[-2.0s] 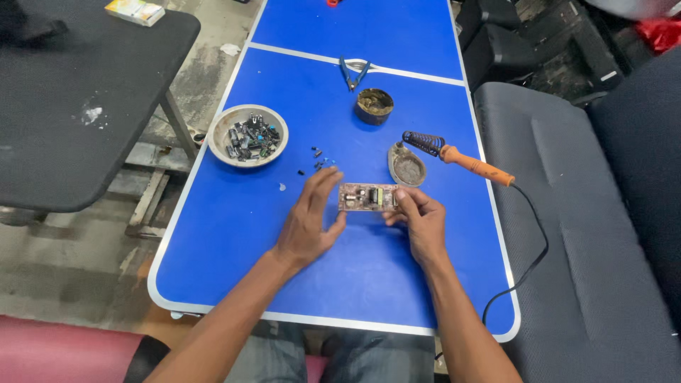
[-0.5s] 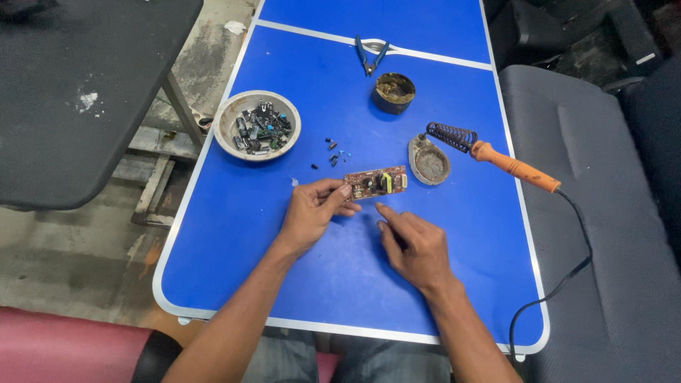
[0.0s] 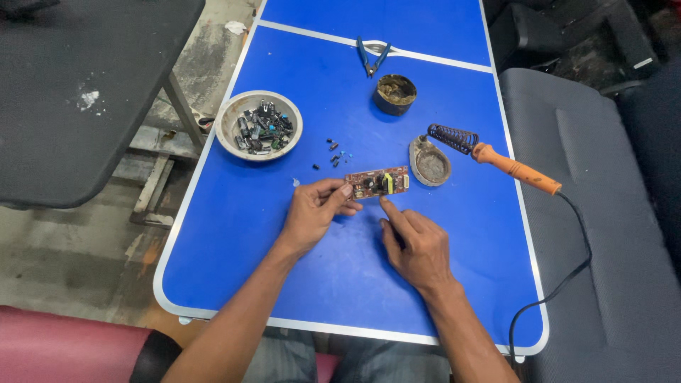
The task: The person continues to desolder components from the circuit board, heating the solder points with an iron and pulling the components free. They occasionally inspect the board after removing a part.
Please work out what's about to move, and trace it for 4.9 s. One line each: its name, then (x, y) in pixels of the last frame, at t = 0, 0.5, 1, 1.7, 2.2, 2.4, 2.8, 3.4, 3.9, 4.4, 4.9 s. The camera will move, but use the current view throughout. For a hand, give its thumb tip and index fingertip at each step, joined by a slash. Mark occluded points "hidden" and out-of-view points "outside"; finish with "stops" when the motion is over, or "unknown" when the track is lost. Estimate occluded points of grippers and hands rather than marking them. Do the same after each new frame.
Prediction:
right hand: (386, 222)/(381, 204) (383, 223)/(377, 205) (383, 222)/(375, 202) (381, 224)/(374, 197) (380, 223)/(372, 195) (380, 224)/(372, 196) (381, 223)/(376, 192) (379, 223)/(373, 191) (379, 223)/(368, 199) (378, 222)/(368, 203) (379, 224)/(369, 205)

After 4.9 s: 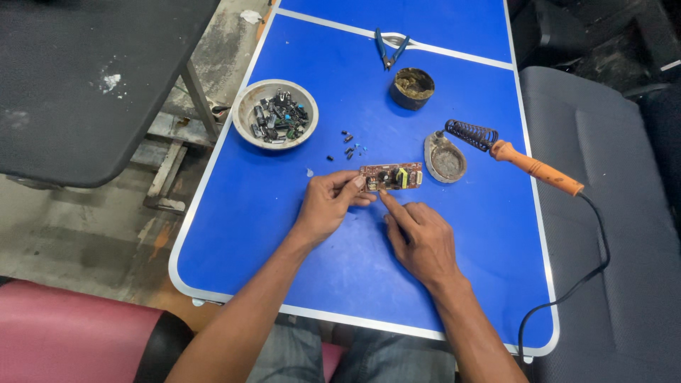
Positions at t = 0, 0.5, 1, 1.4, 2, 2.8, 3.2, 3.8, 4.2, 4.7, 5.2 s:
small circuit board: (390, 177) (392, 177) (391, 177) (390, 178) (392, 180) (390, 182) (390, 183) (390, 182) (388, 182) (389, 179) (410, 191)
left hand: (364, 180)/(370, 173) (363, 180)/(369, 173) (365, 179)/(368, 172) (364, 180)/(369, 174) (365, 180)/(371, 176) (366, 181)/(373, 178) (368, 183)/(375, 180) (366, 183)/(374, 179) (367, 183)/(375, 179) (365, 186)/(375, 181) (383, 228)/(384, 204)
right hand: (392, 217)/(383, 197) (392, 216)/(383, 197) (392, 215)/(386, 195) (392, 216)/(387, 193) (393, 216)/(385, 191) (393, 215)/(383, 191) (393, 215)/(385, 191) (392, 215)/(384, 190) (390, 215)/(382, 192) (392, 215)/(385, 191) (394, 240)/(409, 212)

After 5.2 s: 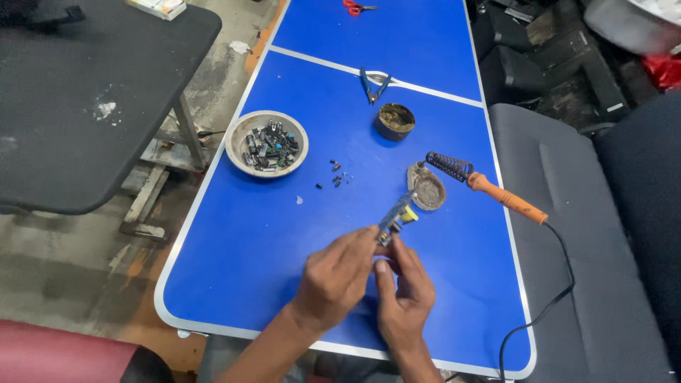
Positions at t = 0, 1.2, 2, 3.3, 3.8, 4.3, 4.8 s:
small circuit board: (396, 218) (391, 237) (385, 209) (394, 239) stops
left hand: (372, 252)/(373, 230) (353, 251)/(365, 244) (368, 224)/(363, 184) (373, 245)/(378, 207) stops
right hand: (381, 264)/(394, 237) (396, 251)/(383, 234) (383, 220)/(380, 208) (390, 241)/(387, 226) (390, 246)/(385, 230) stops

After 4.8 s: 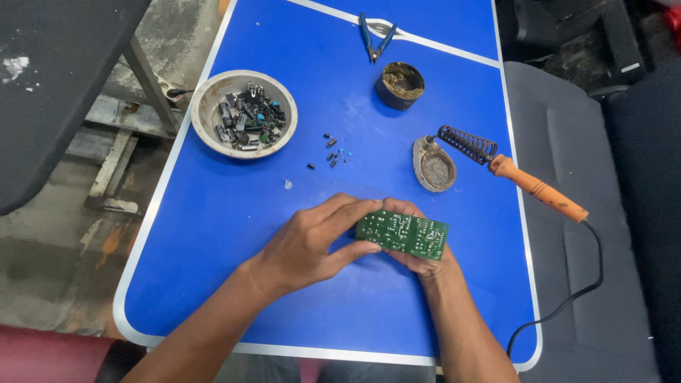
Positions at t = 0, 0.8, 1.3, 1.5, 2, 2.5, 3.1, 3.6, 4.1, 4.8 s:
small circuit board: (402, 233) (385, 204) stops
left hand: (378, 245)/(382, 199) (358, 199)/(353, 201) stops
right hand: (390, 240)/(384, 216) (427, 176)/(379, 190) (398, 181)/(367, 190) (395, 182)/(369, 190) (392, 182)/(366, 190) (391, 183)/(367, 190) (384, 202)/(369, 192) (387, 202)/(367, 193) (398, 204)/(369, 191) (395, 207)/(367, 193)

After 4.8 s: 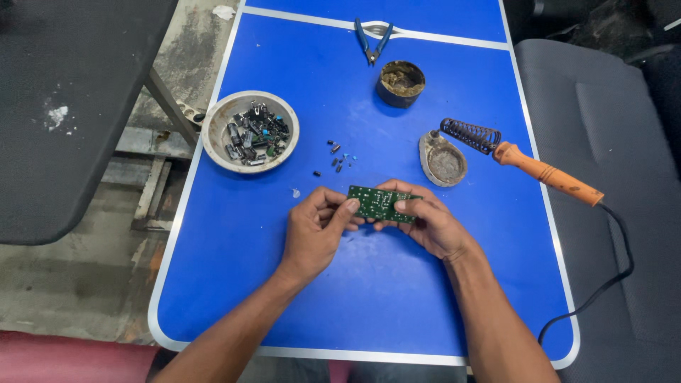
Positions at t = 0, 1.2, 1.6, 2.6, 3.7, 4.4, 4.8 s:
small circuit board: (384, 204) (372, 195) (375, 197) (368, 187) stops
left hand: (356, 203)/(352, 204) (346, 195)/(349, 184) (351, 200)/(356, 189) (337, 191)/(343, 184) (339, 191)/(349, 187) (347, 198)/(355, 194) (347, 198)/(357, 193)
right hand: (399, 209)/(371, 196) (375, 206)/(374, 187) (378, 196)/(374, 188) (395, 197)/(398, 164) (384, 202)/(390, 163) (375, 199)/(391, 159) (370, 199)/(390, 159)

